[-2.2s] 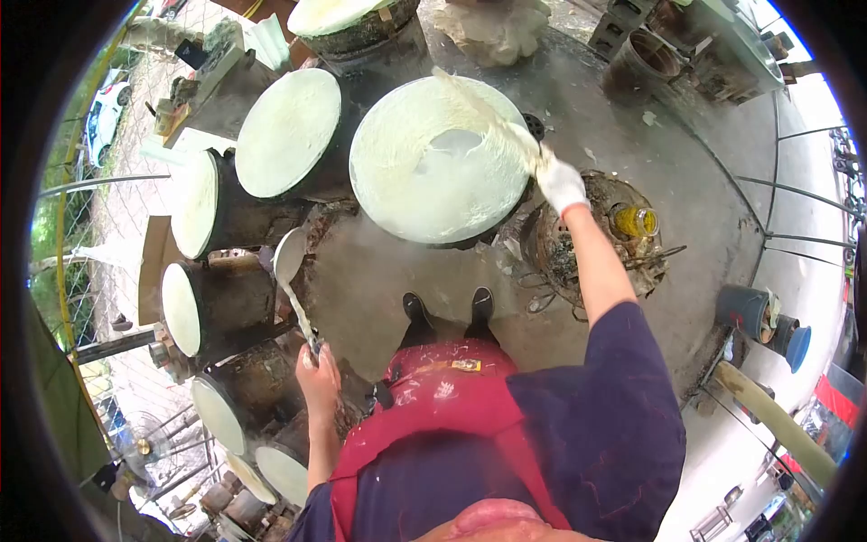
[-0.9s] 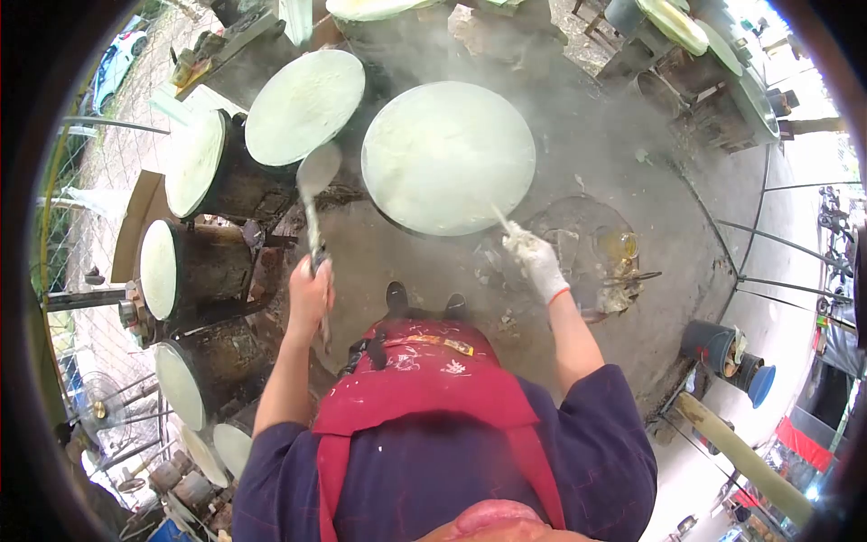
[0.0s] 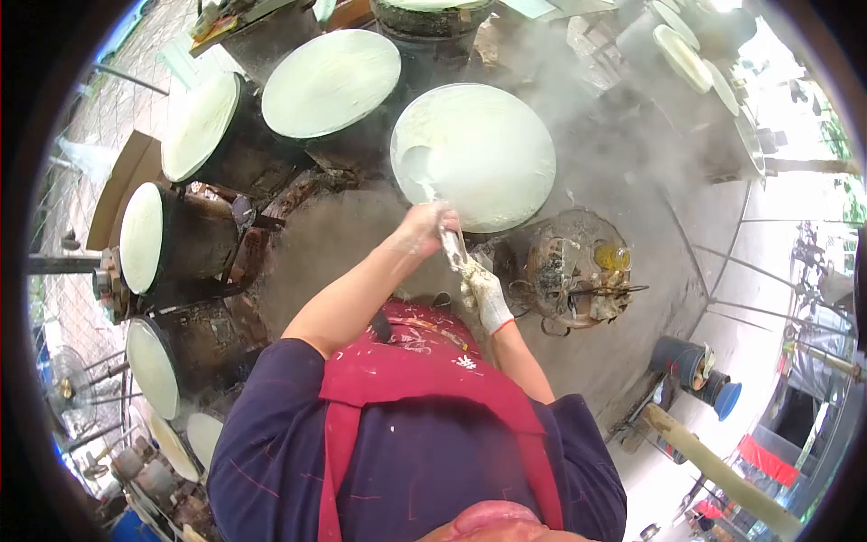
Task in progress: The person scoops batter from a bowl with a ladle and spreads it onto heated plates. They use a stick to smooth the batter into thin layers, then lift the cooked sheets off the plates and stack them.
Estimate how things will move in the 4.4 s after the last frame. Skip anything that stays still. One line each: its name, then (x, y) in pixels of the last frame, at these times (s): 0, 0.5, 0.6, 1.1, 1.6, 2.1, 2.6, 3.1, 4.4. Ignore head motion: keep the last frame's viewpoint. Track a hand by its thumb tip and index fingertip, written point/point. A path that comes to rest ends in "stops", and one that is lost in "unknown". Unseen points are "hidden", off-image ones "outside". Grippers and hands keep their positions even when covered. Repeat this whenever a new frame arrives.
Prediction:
metal ladle: (436, 206) (254, 205) (181, 240) (135, 341) (127, 349) (159, 421) (243, 499) (209, 493) (250, 518)
long wooden spreading stick: (459, 244) (490, 229) (369, 233) (162, 188) (141, 182) (75, 246) (146, 426) (149, 429) (107, 444)
thin round cooked sheet: (201, 126) (201, 126) (201, 126) (201, 126) (184, 131) (115, 161) (138, 366) (150, 371) (140, 391)
left hand: (445, 201)/(444, 203) (246, 234)/(262, 238) (183, 268)/(194, 271) (141, 352)/(145, 347) (132, 362)/(131, 350) (164, 425)/(162, 416) (250, 505)/(246, 497) (215, 498)/(207, 491) (255, 520)/(250, 515)
right hand: (468, 271)/(463, 262) (471, 272)/(478, 258) (403, 273)/(405, 254) (183, 196)/(185, 182) (157, 164)/(155, 155) (81, 209)/(79, 210) (143, 409)/(139, 407) (150, 410)/(145, 407) (106, 427)/(108, 426)

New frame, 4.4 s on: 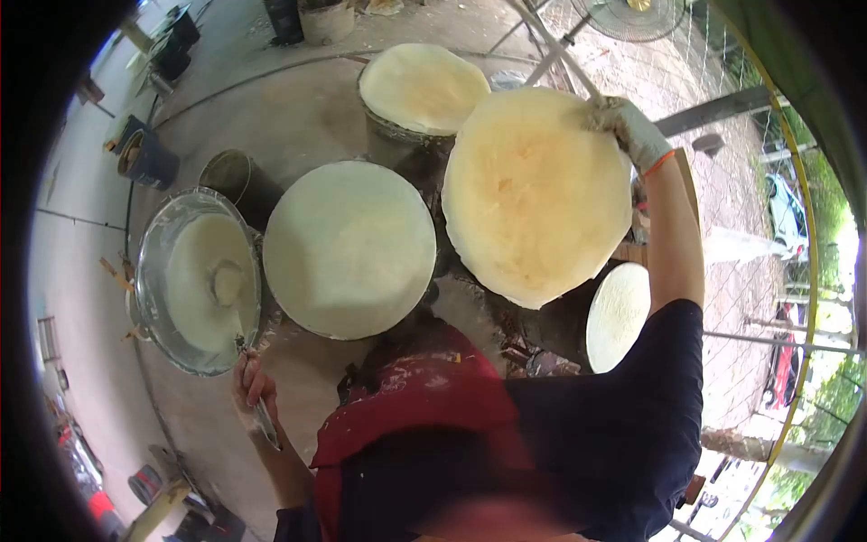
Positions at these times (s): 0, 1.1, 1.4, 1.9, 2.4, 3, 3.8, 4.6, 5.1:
metal ladle: (241, 339) (223, 397) (202, 354) (227, 306) (220, 395) (93, 342) (513, 330) (535, 183) (527, 184)
long wooden spreading stick: (576, 70) (375, 100) (358, 132) (293, 326) (261, 413) (282, 370) (554, 357) (553, 259) (578, 241)
thin round cooked sheet: (536, 194) (426, 89) stops
left hand: (238, 360)/(248, 353) (231, 422)/(234, 413) (209, 366)/(218, 374) (224, 316)/(224, 317) (217, 398)/(223, 404) (93, 343)/(102, 343) (496, 333)/(498, 356) (532, 205)/(522, 196) (511, 212)/(502, 210)
right hand: (593, 123)/(587, 120) (401, 115)/(407, 87) (376, 178)/(384, 152) (313, 393)/(319, 371) (295, 461)/(294, 446) (306, 441)/(315, 417) (534, 404)/(542, 390) (550, 275)/(549, 270) (574, 263)/(572, 260)

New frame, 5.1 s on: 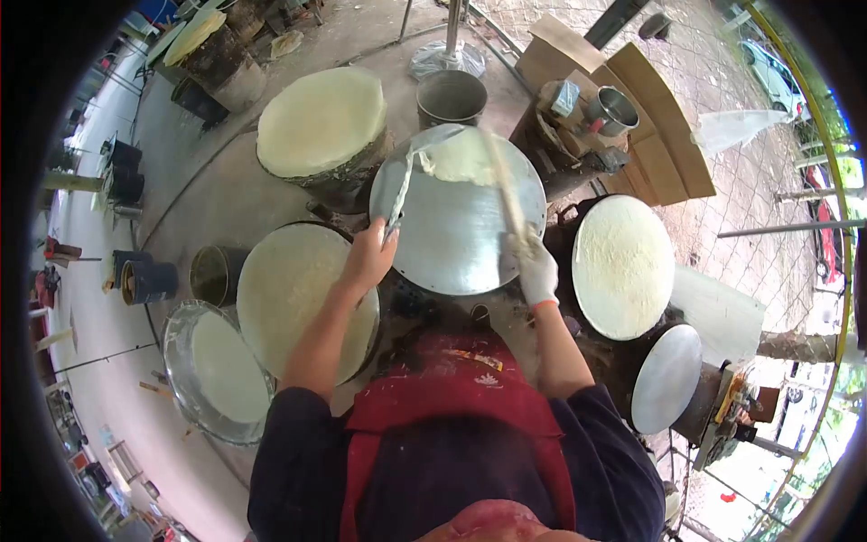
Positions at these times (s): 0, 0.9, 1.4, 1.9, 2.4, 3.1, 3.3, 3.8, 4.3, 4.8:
metal ladle: (404, 190) (352, 261) (365, 324) (364, 252) (425, 302) (311, 352) (321, 360) (388, 360) (420, 345) (434, 337)
long wooden spreading stick: (512, 210) (489, 195) (478, 210) (511, 201) (512, 248) (467, 280) (429, 291) (512, 266) (529, 212) (559, 262)
left hand: (396, 229)/(389, 230) (373, 288)/(370, 296) (386, 345)/(392, 354) (377, 278)/(368, 280) (424, 349)/(416, 349) (328, 381)/(330, 389) (340, 386)/(343, 398) (412, 385)/(413, 397) (441, 372)/(442, 383) (453, 363)/(452, 372)
right hand: (515, 239)/(516, 233) (519, 219)/(514, 216) (522, 221)/(513, 220) (544, 196)/(530, 188) (553, 249)/(540, 240) (456, 304)/(451, 312) (451, 320)/(459, 323) (535, 297)/(542, 298) (552, 241)/(558, 231) (560, 282)/(549, 287)

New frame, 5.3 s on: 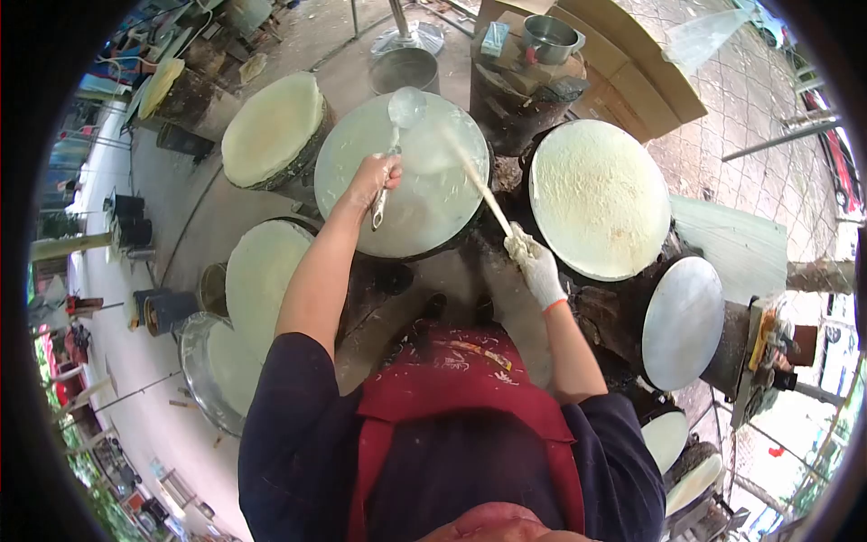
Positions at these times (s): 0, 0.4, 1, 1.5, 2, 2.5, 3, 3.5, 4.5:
metal ladle: (393, 152) (371, 214) (558, 235) (727, 365) (736, 281) (700, 279) (685, 299) (669, 305) (646, 343)
long wooden spreading stick: (492, 206) (450, 225) (554, 276) (704, 383) (703, 354) (705, 368) (702, 352) (697, 352) (681, 392)
left hand: (399, 156)/(395, 166) (380, 213)/(382, 223) (528, 252)/(537, 274) (727, 368)/(718, 374) (717, 303)/(713, 305) (683, 300)/(681, 302) (675, 321)/(671, 326) (659, 329)/(655, 334) (622, 362)/(620, 355)
right hand: (510, 239)/(507, 226) (454, 260)/(451, 257) (553, 335)/(553, 318) (675, 408)/(680, 405) (686, 378)/(684, 372) (690, 388)/(691, 382) (698, 377)/(695, 369) (702, 375)/(696, 370) (681, 415)/(681, 402)

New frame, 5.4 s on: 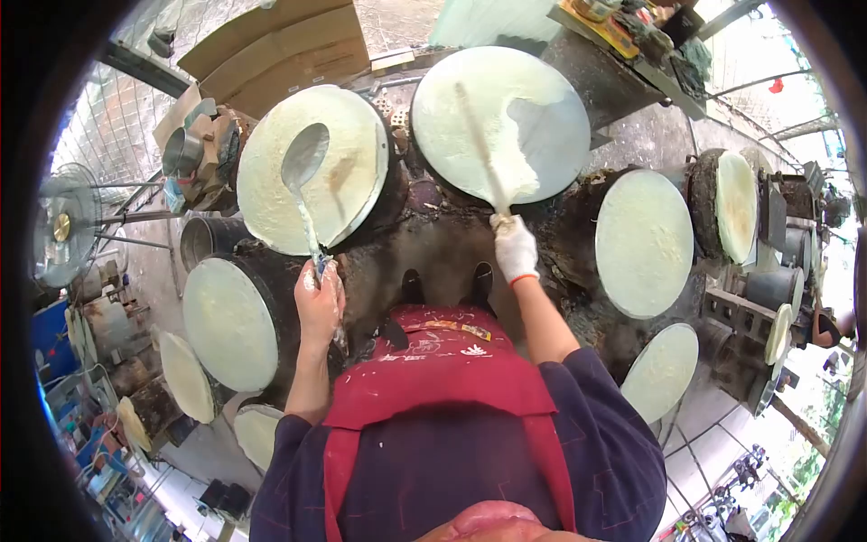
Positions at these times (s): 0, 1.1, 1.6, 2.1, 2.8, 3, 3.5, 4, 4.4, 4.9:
metal ladle: (309, 230) (401, 244) (438, 214) (464, 156) (497, 153) (507, 165) (348, 234) (237, 427) (281, 476) (343, 532)
long wooden spreading stick: (492, 176) (575, 101) (580, 201) (591, 170) (570, 200) (538, 204) (570, 196) (345, 156) (337, 93) (153, 293)
thin round cooked sheet: (312, 169) (312, 169) (312, 169) (312, 169) (312, 169) (312, 169) (312, 169) (312, 169) (306, 171) (239, 282)
left hand: (332, 264)/(336, 270) (429, 271)/(430, 278) (459, 242)/(461, 250) (481, 182)/(477, 194) (505, 163)/(503, 158) (512, 167)/(511, 169) (332, 266)/(360, 266) (247, 442)/(250, 432) (298, 494)/(290, 481) (360, 538)/(352, 534)
right hand: (500, 218)/(503, 224) (590, 117)/(592, 112) (583, 208)/(576, 198) (602, 195)/(592, 194) (559, 222)/(549, 213) (555, 215)/(542, 223) (567, 224)/(561, 216) (357, 189)/(361, 167) (341, 123)/(339, 114) (185, 293)/(171, 280)

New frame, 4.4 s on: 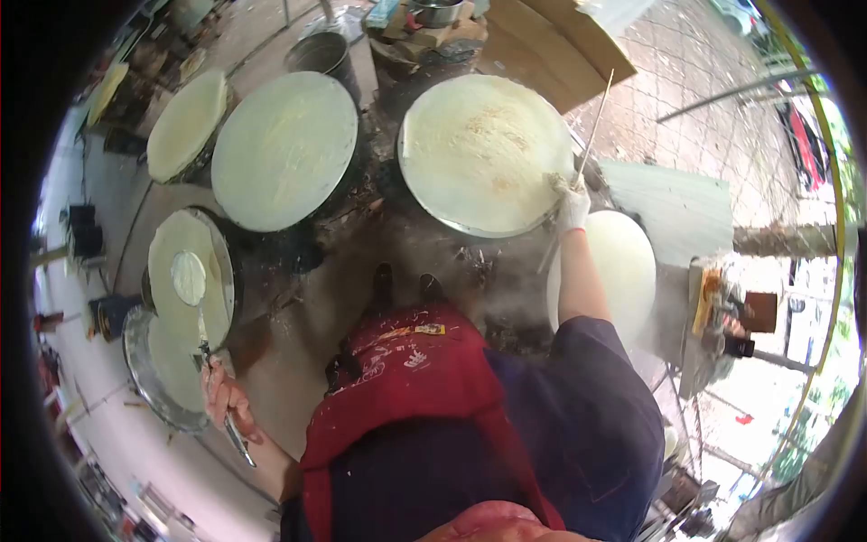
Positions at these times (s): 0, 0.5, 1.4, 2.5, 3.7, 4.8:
metal ladle: (203, 339) (198, 431) (182, 465) (148, 423) (165, 407) (175, 458)
long wooden spreading stick: (583, 163) (348, 65) (146, 247) (100, 209) (131, 250) (214, 433)
thin round cooked sheet: (486, 153) (400, 162) (176, 296) (146, 265) (162, 156) (162, 156)
left hand: (200, 369)/(213, 356) (207, 449)/(207, 442) (188, 475)/(186, 467) (152, 433)/(152, 426) (168, 412)/(175, 414) (174, 457)/(175, 459)
right hand: (558, 178)/(563, 170) (375, 116)/(381, 88) (150, 273)/(154, 254) (99, 225)/(103, 209) (147, 265)/(141, 247) (248, 464)/(251, 453)

